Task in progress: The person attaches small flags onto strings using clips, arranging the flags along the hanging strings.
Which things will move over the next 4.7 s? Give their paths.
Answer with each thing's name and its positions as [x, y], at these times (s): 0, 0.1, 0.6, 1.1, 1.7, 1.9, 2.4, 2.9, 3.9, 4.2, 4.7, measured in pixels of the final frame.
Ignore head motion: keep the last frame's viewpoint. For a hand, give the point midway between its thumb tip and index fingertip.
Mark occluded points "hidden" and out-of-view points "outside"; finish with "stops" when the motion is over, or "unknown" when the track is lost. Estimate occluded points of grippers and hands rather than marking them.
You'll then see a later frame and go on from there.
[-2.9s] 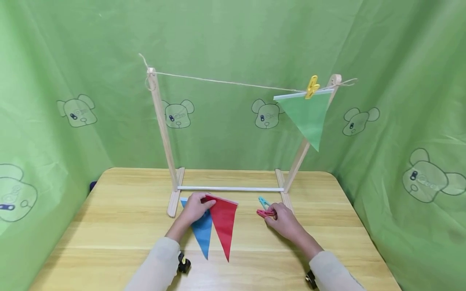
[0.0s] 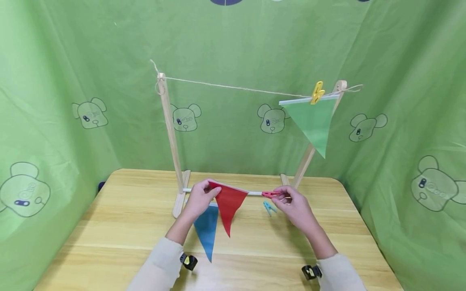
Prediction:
red triangular flag: [229, 203] [229, 202] [231, 196] [230, 188] [231, 182] [230, 179] [231, 176] [233, 169] [234, 158] [235, 156] [236, 150]
red clip: [271, 194] [270, 194] [269, 185] [270, 175] [270, 164] [269, 161] [271, 153] [273, 144] [274, 125] [274, 120] [274, 108]
left hand: [232, 187] [232, 187] [234, 183] [232, 176] [233, 169] [233, 167] [235, 162] [236, 155] [236, 142] [236, 138] [237, 133]
right hand: [284, 195] [284, 194] [283, 185] [284, 176] [285, 165] [284, 162] [286, 154] [288, 146] [291, 126] [291, 121] [290, 109]

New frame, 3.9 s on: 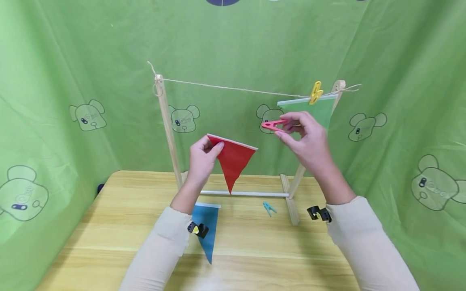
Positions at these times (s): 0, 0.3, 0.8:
red clip: [272, 125] [272, 120] [272, 108]
right hand: [289, 127] [289, 122] [288, 110]

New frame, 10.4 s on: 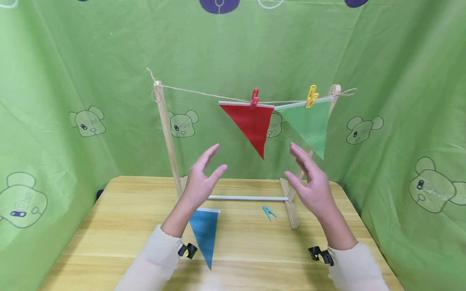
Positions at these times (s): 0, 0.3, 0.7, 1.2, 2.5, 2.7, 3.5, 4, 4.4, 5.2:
left hand: [234, 154] [236, 164] [234, 177] [225, 191] [210, 206] [208, 206] [208, 211] stops
right hand: [298, 160] [294, 168] [290, 180] [284, 195] [280, 212] stops

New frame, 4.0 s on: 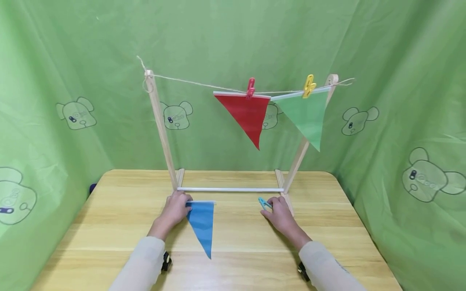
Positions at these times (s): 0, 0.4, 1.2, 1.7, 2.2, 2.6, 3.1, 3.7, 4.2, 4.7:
blue triangular flag: [202, 221] [202, 221] [203, 222] [204, 224] [206, 221] [206, 221] [205, 220] [203, 217] [204, 213] [203, 207]
light blue clip: [264, 204] [265, 204] [264, 203] [264, 204] [265, 204] [266, 204] [265, 200] [267, 196] [270, 194] [269, 191]
left hand: [205, 204] [204, 205] [205, 207] [205, 206] [210, 203] [211, 202] [210, 200] [210, 197] [211, 192] [208, 190]
right hand: [276, 207] [276, 206] [276, 207] [276, 207] [277, 206] [278, 206] [278, 201] [280, 197] [283, 195] [282, 192]

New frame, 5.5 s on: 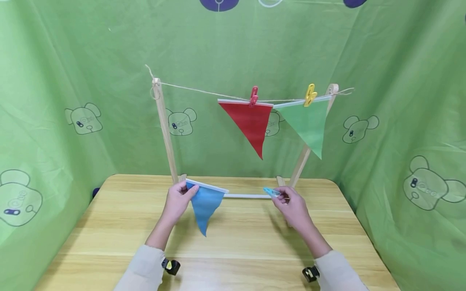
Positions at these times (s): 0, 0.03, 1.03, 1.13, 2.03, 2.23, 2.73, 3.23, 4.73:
blue triangular flag: [206, 203] [205, 202] [207, 192] [207, 191] [208, 181] [206, 178] [202, 171] [201, 162] [197, 145]
light blue clip: [272, 192] [272, 192] [271, 182] [271, 181] [268, 171] [267, 168] [266, 160] [261, 152] [251, 126]
left hand: [210, 187] [210, 187] [210, 176] [210, 175] [208, 164] [207, 161] [201, 153] [199, 146] [192, 125]
right hand: [284, 194] [284, 194] [283, 184] [283, 183] [281, 172] [280, 169] [280, 160] [276, 153] [267, 128]

